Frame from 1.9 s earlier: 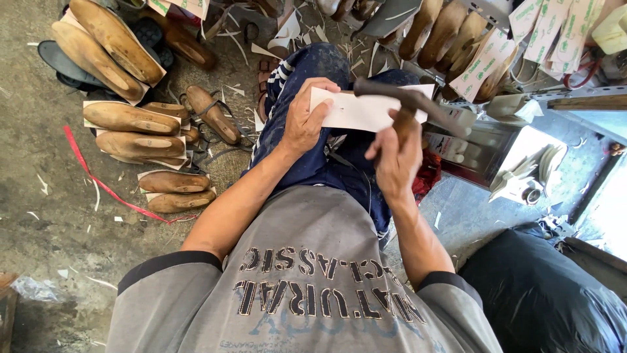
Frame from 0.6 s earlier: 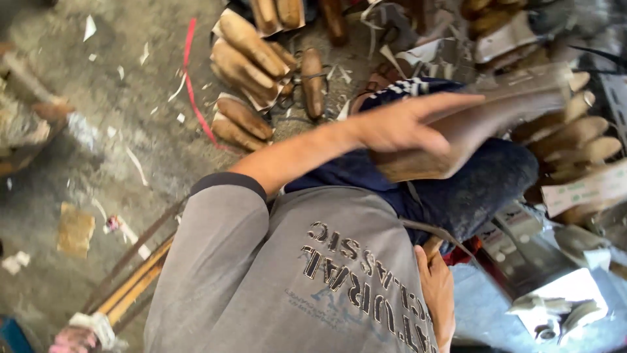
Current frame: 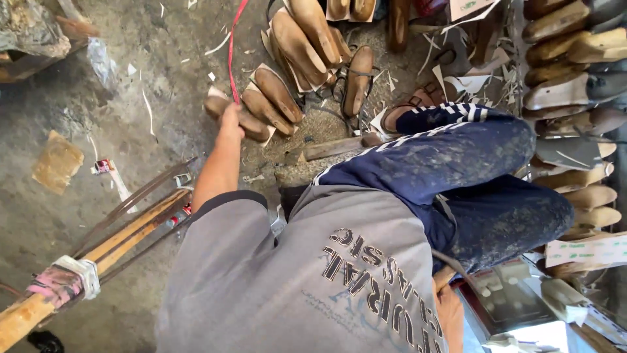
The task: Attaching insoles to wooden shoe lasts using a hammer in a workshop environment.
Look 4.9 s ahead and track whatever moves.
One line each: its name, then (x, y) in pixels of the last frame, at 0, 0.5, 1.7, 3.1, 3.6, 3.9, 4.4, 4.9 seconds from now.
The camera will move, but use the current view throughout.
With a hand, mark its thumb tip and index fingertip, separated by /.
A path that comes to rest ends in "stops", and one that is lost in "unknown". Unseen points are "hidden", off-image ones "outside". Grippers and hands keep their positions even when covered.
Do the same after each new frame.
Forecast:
wooden shoe last with white insole attached: (238, 118) (268, 108) (262, 114) stops
light brown wooden shoe last: (397, 26) (397, 26) (392, 18) (526, 141) (521, 158) (510, 171) stops
pink insole sheet with green print: hidden hidden hidden hidden hidden hidden outside (536, 135)
left hand: (242, 103)/(240, 104) (269, 99)/(259, 107) (396, 39)/(374, 30) (503, 162)/(521, 142) (512, 171)/(520, 159) (524, 173)/(520, 168) (490, 214)/(485, 220) (569, 130)/(582, 90)

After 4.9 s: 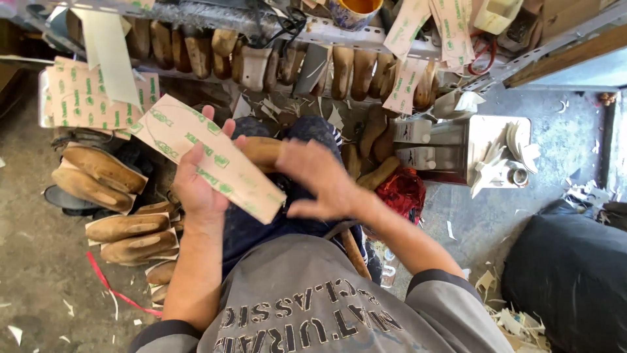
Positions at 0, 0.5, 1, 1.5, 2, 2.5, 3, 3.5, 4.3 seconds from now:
light brown wooden shoe last: (266, 154) (278, 157) (250, 187) (241, 192) (223, 175) (227, 185) (260, 184) (262, 170) (284, 169)
pink insole sheet with green print: (210, 159) (180, 196) (193, 185) (177, 186) (187, 179) (164, 169) (190, 171) (173, 176) outside
left hand: (200, 147)/(190, 115) (140, 193)/(159, 148) (241, 214)/(244, 149) (222, 211)/(236, 153) (171, 163)/(203, 133) (192, 201)/(208, 144) (238, 214)/(252, 151) (185, 159)/(190, 143) (277, 110)/(271, 82)
right hand: (283, 213)/(276, 165) (284, 192)/(285, 147) (263, 243)/(277, 193) (274, 247)/(274, 196) (292, 208)/(279, 180) (264, 258)/(269, 197) (297, 252)/(295, 191) (290, 203)/(291, 174) (410, 30)/(421, 22)

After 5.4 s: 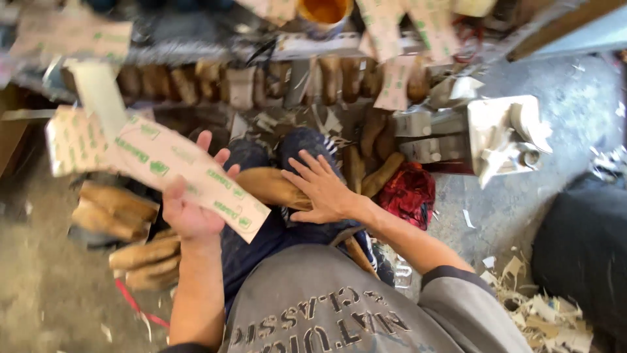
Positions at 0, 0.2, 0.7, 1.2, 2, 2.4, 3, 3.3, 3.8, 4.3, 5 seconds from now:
light brown wooden shoe last: (274, 187) (273, 191) (239, 208) (218, 206) (284, 180) stops
curved pink insole sheet with green print: (186, 176) (187, 194) (197, 191) (182, 192) (198, 183) (395, 12) (388, 19) stops
pink insole sheet with green print and traced outline: hidden hidden hidden hidden hidden (443, 24) (438, 12) (437, 13) (440, 14) stops
left hand: (183, 181)/(179, 138) (164, 203)/(165, 157) (221, 233)/(231, 167) (177, 201)/(213, 165) (162, 188)/(167, 150) (256, 155)/(241, 122) (211, 165)/(203, 143) (209, 166)/(201, 146) (211, 167)/(199, 146) (214, 168)/(199, 149) (210, 174)/(192, 157)
right hand: (293, 220)/(282, 171) (300, 219)/(279, 186) (259, 252)/(262, 203) (285, 223)/(280, 188) (274, 226)/(269, 175) (393, 46)/(404, 29) (442, 26)/(452, 14) (425, 36)/(447, 18) (438, 39)/(459, 19) (436, 33)/(462, 14) (436, 44)/(460, 22)

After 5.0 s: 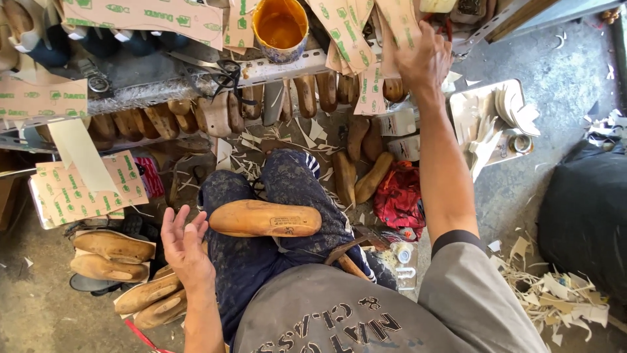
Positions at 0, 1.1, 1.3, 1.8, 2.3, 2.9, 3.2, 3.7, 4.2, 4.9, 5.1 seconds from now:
light brown wooden shoe last: (265, 219) (265, 219) (268, 225) (269, 230) (201, 283) (190, 287) (179, 272) (179, 284) (211, 279) (228, 240) (244, 234)
pink insole sheet with green print and traced outline: (402, 22) (189, 215) (160, 252) (150, 285) (142, 294) (137, 291) (140, 285) (117, 294) (143, 296) (180, 221) (237, 220)
left hand: (189, 225)/(170, 209) (198, 212)/(198, 164) (167, 249)/(163, 197) (115, 293)/(149, 226) (185, 314)/(188, 240) (178, 308)/(200, 243) (131, 276)/(169, 233) (142, 310)/(169, 242) (184, 318)/(193, 239) (249, 253)/(221, 218) (248, 228)/(252, 198)
right hand: (402, 49)/(423, 23) (274, 241)/(278, 226) (277, 247)/(264, 208) (280, 273)/(284, 219) (241, 315)/(237, 265) (242, 327)/(228, 274) (267, 270)/(252, 258) (252, 337)/(242, 266) (285, 319)/(269, 258) (290, 262)/(278, 235) (413, 95)/(411, 90)

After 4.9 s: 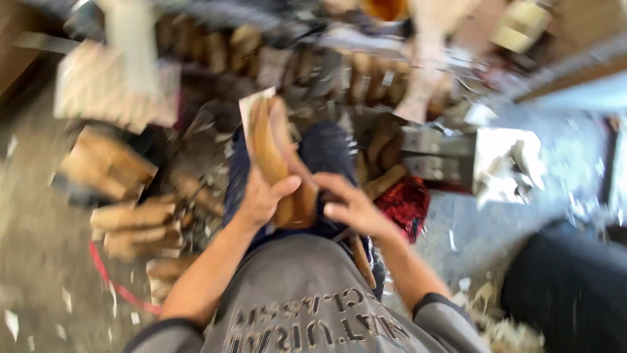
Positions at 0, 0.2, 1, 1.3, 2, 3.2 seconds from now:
pink insole sheet with green print and traced outline: (253, 123) (293, 148) (300, 140) (298, 140) (302, 141) (296, 150)
left hand: (298, 180)/(282, 139) (293, 164)/(316, 131) (295, 146)/(329, 126) (294, 145)/(328, 127) (302, 145)/(321, 120) (297, 144)/(328, 125)
right hand: (328, 203)/(323, 176) (475, 99)/(473, 95) (518, 59)/(535, 57) (535, 49)/(540, 50) (331, 134)/(335, 136) (340, 141)/(341, 146)

